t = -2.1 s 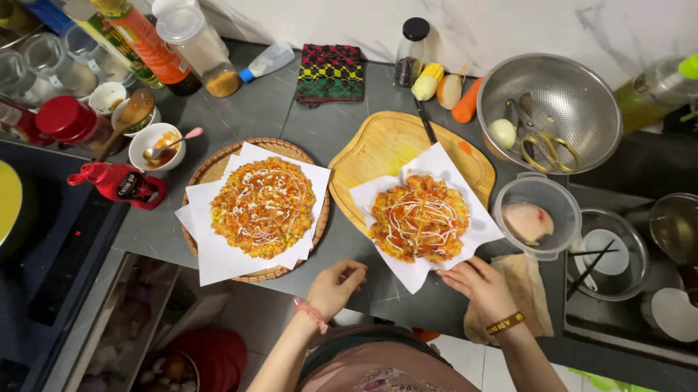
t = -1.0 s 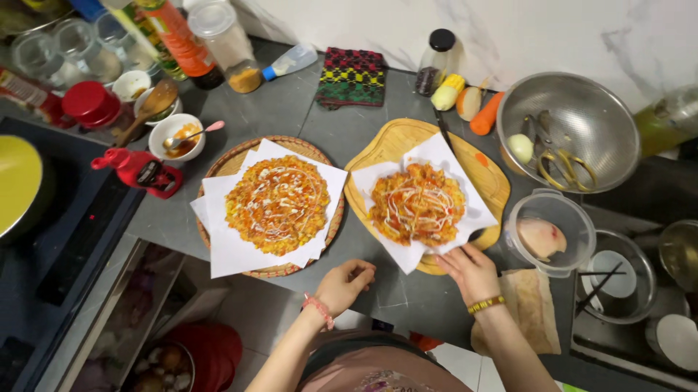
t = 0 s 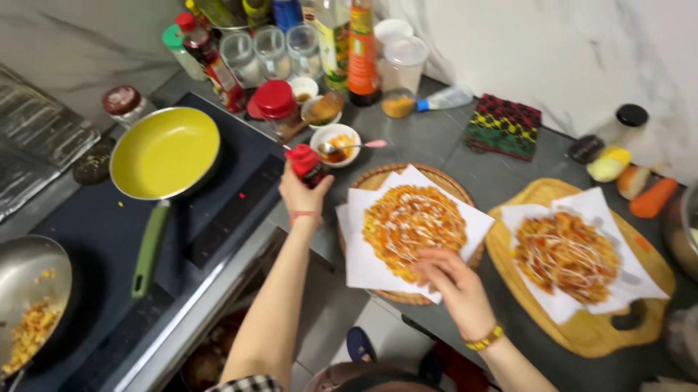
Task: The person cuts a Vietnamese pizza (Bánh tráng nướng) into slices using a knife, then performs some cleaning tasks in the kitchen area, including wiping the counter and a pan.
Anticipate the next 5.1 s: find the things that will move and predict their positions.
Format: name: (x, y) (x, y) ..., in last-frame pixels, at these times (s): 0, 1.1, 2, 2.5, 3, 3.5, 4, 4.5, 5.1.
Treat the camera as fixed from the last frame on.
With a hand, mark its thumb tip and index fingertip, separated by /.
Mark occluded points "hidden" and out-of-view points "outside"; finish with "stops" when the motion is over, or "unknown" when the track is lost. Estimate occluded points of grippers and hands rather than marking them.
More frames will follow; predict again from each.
red chili sauce squeeze bottle: (306, 166) (340, 144) (455, 107) (395, 84) hidden hidden hidden hidden hidden
white paper tissue: hidden hidden hidden outside outside outside outside outside (38, 208)
left hand: (329, 178)/(296, 159) (347, 166)/(332, 138) (350, 163)/(345, 141) (134, 248)/(134, 240) (102, 280)/(99, 272) outside outside outside outside
right hand: (426, 267)/(417, 254) (360, 129)/(382, 94) (447, 118)/(467, 95) (377, 114)/(382, 95) (116, 237)/(103, 227) (90, 233)/(87, 233) (45, 250)/(33, 246) (49, 217)/(38, 210) (53, 198)/(47, 197)

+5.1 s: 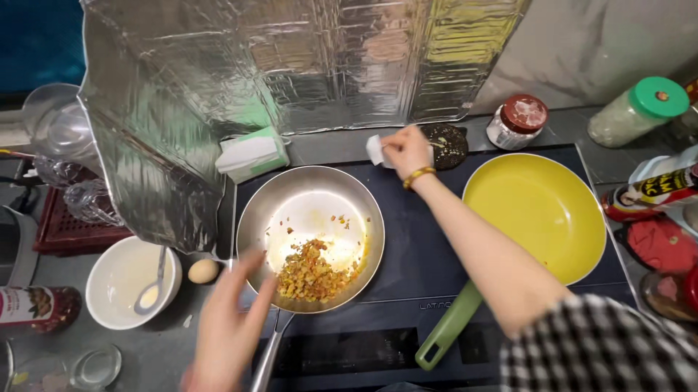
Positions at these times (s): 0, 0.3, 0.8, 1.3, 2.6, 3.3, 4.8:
steel frying pan with food bits: (311, 240) (311, 240) (311, 236) (307, 233) (251, 261) (217, 266) (320, 230)
white paper tissue: (377, 150) (374, 155) (389, 181) (404, 214) (358, 231) hidden (443, 277)
left hand: (274, 281)/(266, 251) (282, 381)/(254, 352) (289, 363)/(266, 376) (291, 370)/(281, 382) outside outside (293, 373)/(281, 390)
right hand: (387, 145)/(383, 139) (365, 171)/(365, 170) (387, 192)/(382, 190) (391, 230)/(386, 231) (341, 241)/(342, 239) (286, 224)/(290, 220) (450, 274)/(449, 262)

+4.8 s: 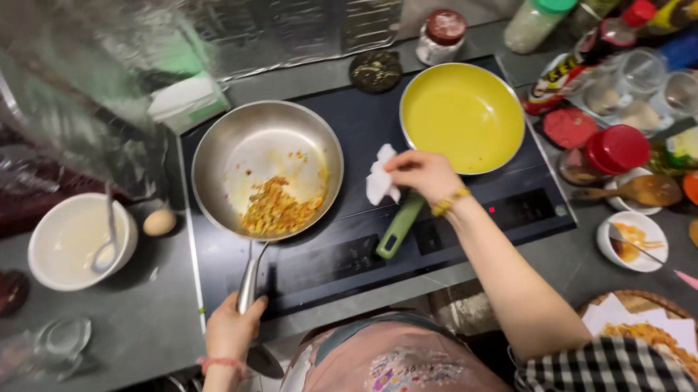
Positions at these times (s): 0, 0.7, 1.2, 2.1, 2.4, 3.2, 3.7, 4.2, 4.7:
yellow frying pan with green handle: (461, 119) (461, 119) (453, 105) (420, 22) (416, 18) (396, 49) (398, 77) (385, 84) (382, 83)
white paper tissue: (382, 176) (516, 164) (482, 181) (430, 165) (459, 117) (445, 185) (368, 201) (341, 212) (331, 225)
left hand: (263, 299)/(254, 317) (410, 227)/(378, 214) (404, 220)/(389, 215) (367, 189)/(354, 191) (361, 183)/(351, 185) (346, 208)/(332, 211) (335, 233)/(321, 233) (326, 243)/(311, 244) (327, 243)/(312, 244)
right hand: (391, 179)/(389, 169) (511, 164)/(516, 163) (485, 180)/(487, 178) (440, 164)/(437, 166) (466, 123)/(467, 125) (440, 186)/(441, 181) (359, 211)/(362, 200) (333, 229)/(331, 222) (321, 245)/(325, 236)

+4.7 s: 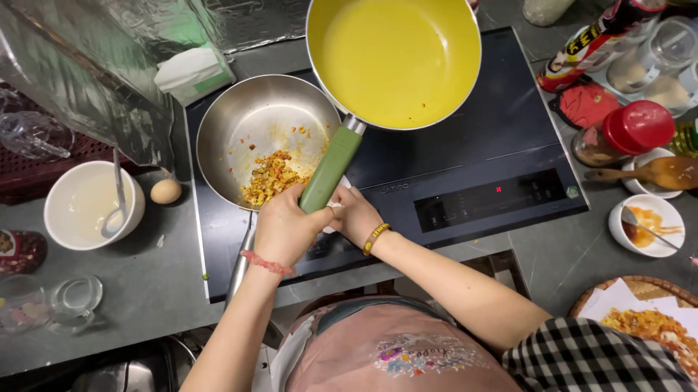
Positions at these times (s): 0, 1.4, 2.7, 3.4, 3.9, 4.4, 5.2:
yellow frying pan with green handle: (393, 47) (416, 98) stops
white paper tissue: (338, 201) (409, 208) (409, 242) (391, 218) (393, 232) (405, 215) (476, 254)
left hand: (331, 214)/(315, 214) (369, 221)/(360, 219) (338, 241)/(326, 220) (331, 251)/(322, 233) (335, 243)/(330, 231) (326, 266)/(324, 254) (420, 266)/(425, 253)
right hand: (328, 221)/(331, 212) (393, 223)/(393, 210) (410, 250)/(407, 244) (385, 225)/(380, 220) (388, 237)/(377, 228) (403, 221)/(399, 202) (479, 250)/(486, 242)

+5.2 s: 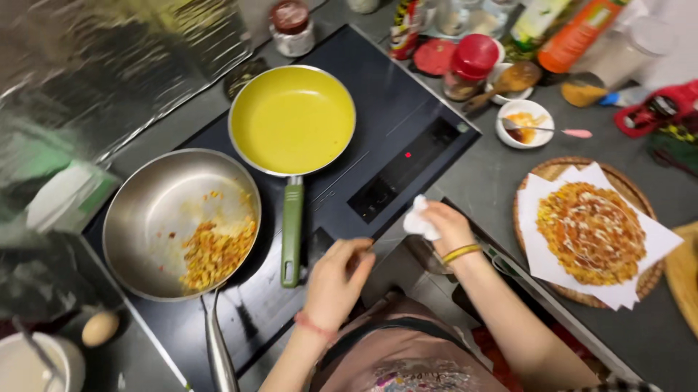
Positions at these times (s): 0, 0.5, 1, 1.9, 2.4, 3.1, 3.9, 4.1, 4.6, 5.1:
yellow frying pan with green handle: (292, 121) (292, 121) (292, 121) (329, 99) (340, 97) stops
white paper tissue: (419, 220) (482, 196) (499, 187) (542, 175) outside (695, 297) outside outside outside outside
round golden pizza on white paper sheets: (590, 233) (590, 233) (590, 233) (590, 233) (590, 233) (590, 233) (590, 233) (590, 233) (590, 233) (570, 229)
left hand: (371, 259)/(370, 245) (458, 206)/(452, 196) (403, 217)/(399, 191) (312, 218)/(293, 190) (493, 231)/(489, 221) (506, 220)/(486, 221) (496, 216)/(491, 209) (497, 213)/(490, 211) (490, 214)/(483, 213) (485, 210)/(481, 211)
right hand: (419, 215)/(421, 205) (466, 202)/(467, 193) (466, 192)/(467, 191) (502, 183)/(499, 180) (679, 292)/(685, 302) (648, 309)/(654, 306) (673, 301)/(677, 286) (678, 284)/(679, 271) (633, 282)/(631, 270) (610, 284)/(616, 280)

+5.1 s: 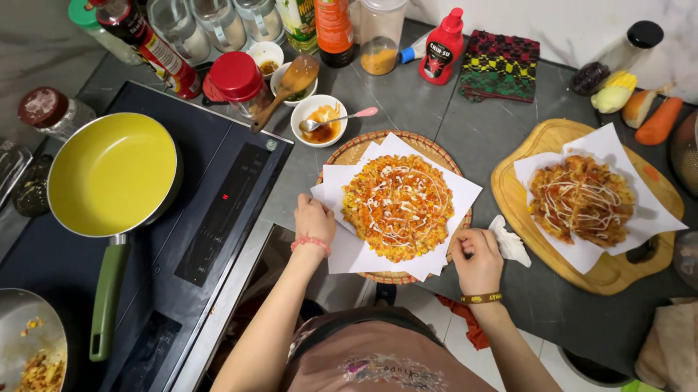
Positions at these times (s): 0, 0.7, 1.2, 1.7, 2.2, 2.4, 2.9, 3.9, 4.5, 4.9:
left hand: (329, 213)/(325, 216) (325, 207)/(321, 210) (327, 226)/(311, 229) (329, 250)/(318, 247) (411, 280)/(405, 268) (412, 276)/(405, 268) (407, 264)/(401, 266) (405, 272)/(398, 276) (395, 276)/(388, 277) (388, 278)/(382, 278)
right hand: (457, 242)/(458, 238) (470, 202)/(484, 189) (465, 200)/(474, 203) (448, 240)/(456, 246) (431, 260)/(441, 268) (427, 260)/(438, 271) (434, 257)/(443, 258) (433, 255)/(441, 253) (446, 248)/(450, 247) (447, 247)/(451, 247)

